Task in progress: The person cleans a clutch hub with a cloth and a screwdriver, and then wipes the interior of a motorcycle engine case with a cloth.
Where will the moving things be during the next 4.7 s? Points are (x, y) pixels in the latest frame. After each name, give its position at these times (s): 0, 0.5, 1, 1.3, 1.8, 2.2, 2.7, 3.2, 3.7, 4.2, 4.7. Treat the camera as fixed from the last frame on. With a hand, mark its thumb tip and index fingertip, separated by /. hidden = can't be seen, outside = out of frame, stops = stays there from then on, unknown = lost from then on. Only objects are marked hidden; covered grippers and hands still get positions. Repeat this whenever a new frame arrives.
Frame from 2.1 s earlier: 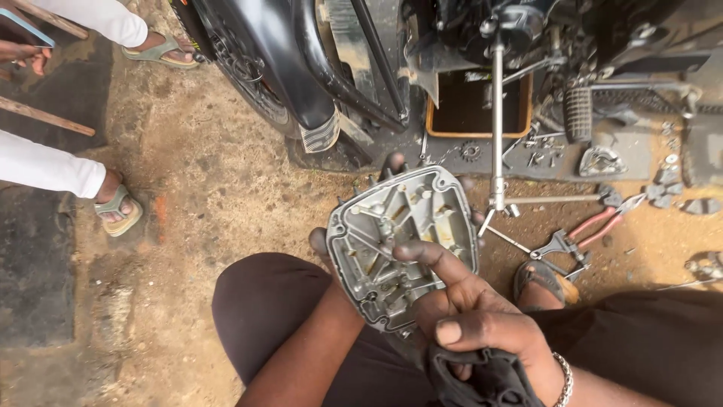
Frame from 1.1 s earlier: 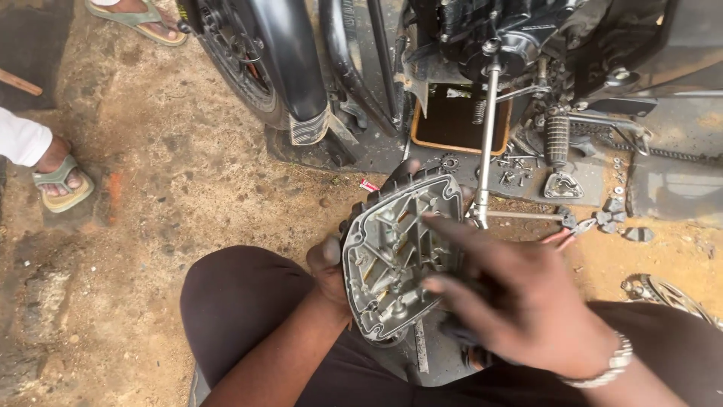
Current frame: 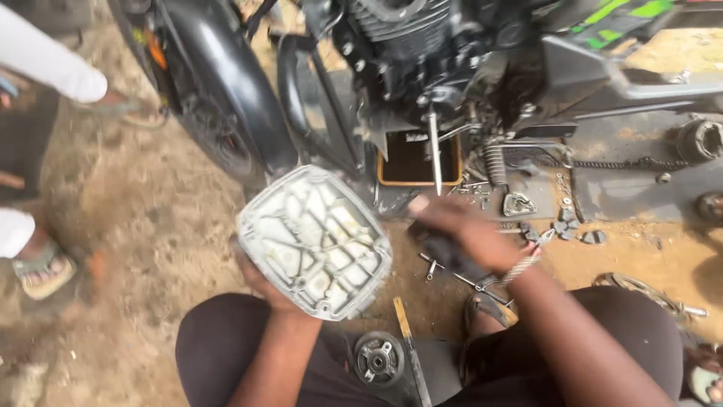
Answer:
silver ribbed engine cover: (314, 242) (305, 292) (436, 130) (472, 144) (476, 127) (475, 124) (473, 123) (470, 128) (465, 132) stops
dark cloth rag: (450, 251) (404, 322) (447, 191) (481, 200) (503, 190) (501, 192) (487, 187) (485, 192) (492, 202) (354, 210) (455, 212)
left hand: (227, 227)/(288, 171) (220, 313)/(253, 229) (268, 366)/(196, 263) (293, 263)/(286, 205) (353, 229)/(352, 208) (368, 233)/(366, 215) (386, 236)/(386, 219) (384, 237)/(385, 221) (378, 234)/(378, 220) (350, 199)/(360, 198) (378, 266)/(409, 266)
right hand: (415, 203)/(410, 213) (370, 276)/(348, 276) (457, 149)/(449, 141) (492, 160)/(484, 164) (506, 150)/(498, 153) (507, 146)/(497, 150) (503, 140)/(492, 147) (504, 147)/(490, 154) (529, 166)/(507, 172) (366, 246)/(362, 220) (466, 167)/(451, 201)

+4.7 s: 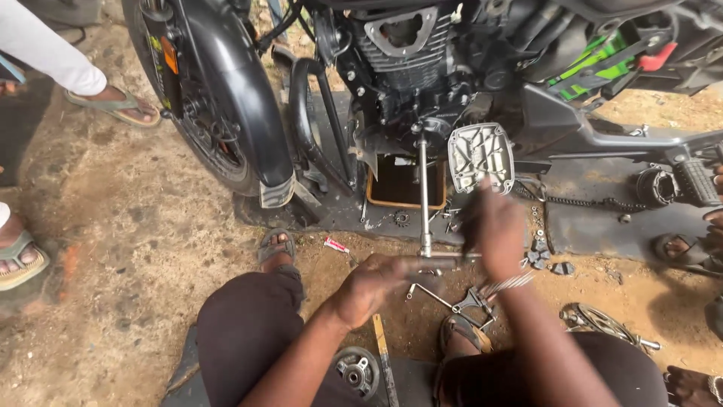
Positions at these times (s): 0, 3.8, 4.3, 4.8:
left hand: (407, 265)/(432, 267) (439, 318)/(444, 284) (425, 301)/(445, 263) (400, 265)/(424, 215)

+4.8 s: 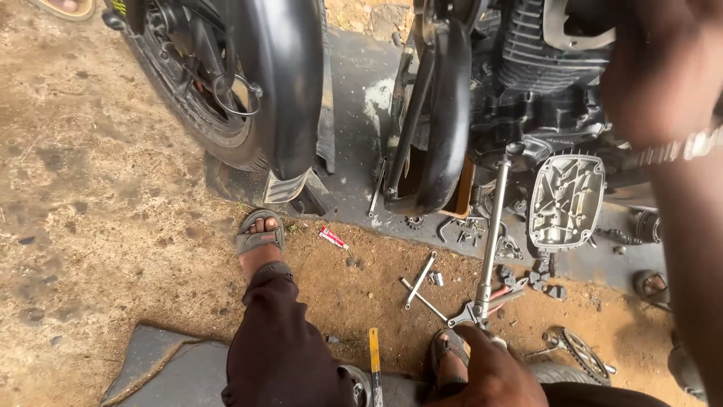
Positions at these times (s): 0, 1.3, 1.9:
dark cloth rag: hidden (565, 204) (643, 199)
left hand: (497, 382)/(522, 309) (578, 208)/(512, 173) (593, 279)/(565, 218)
right hand: (589, 4)/(577, 9) (655, 209)/(611, 181) (697, 201)/outside

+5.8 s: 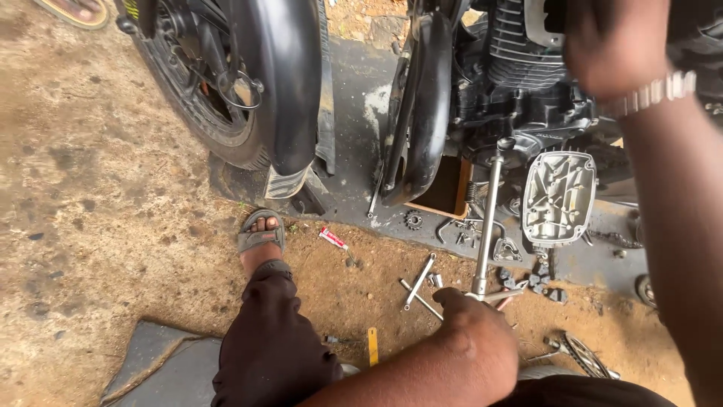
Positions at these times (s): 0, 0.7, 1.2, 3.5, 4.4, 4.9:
dark cloth rag: hidden (551, 282) (575, 283) hidden hidden hidden
left hand: (479, 378)/(483, 318) (560, 292)/(532, 266) (504, 274)/(519, 231) unknown
right hand: (581, 9)/(573, 6) (606, 264)/(576, 260) (622, 266)/(616, 214) (513, 381)/(475, 334) (521, 364)/(475, 315) (532, 363)/(486, 314)

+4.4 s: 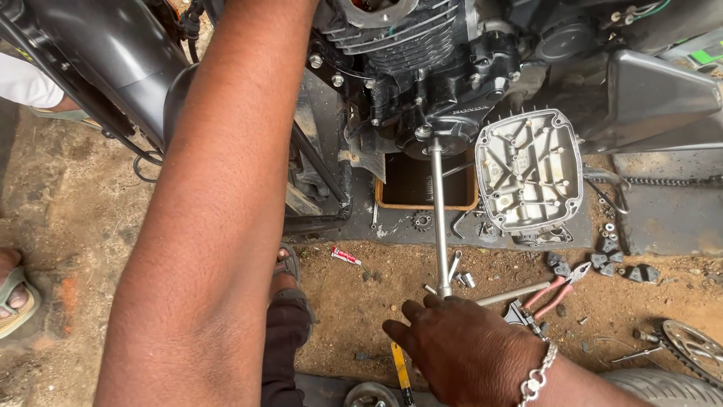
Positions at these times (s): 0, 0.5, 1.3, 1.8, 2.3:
dark cloth rag: hidden hidden (339, 219) (319, 341) (306, 380)
right hand: (425, 371)/(394, 322) (433, 370)/(396, 321) (440, 379)/(405, 331) (377, 377)/(360, 315) (337, 333)/(322, 274)

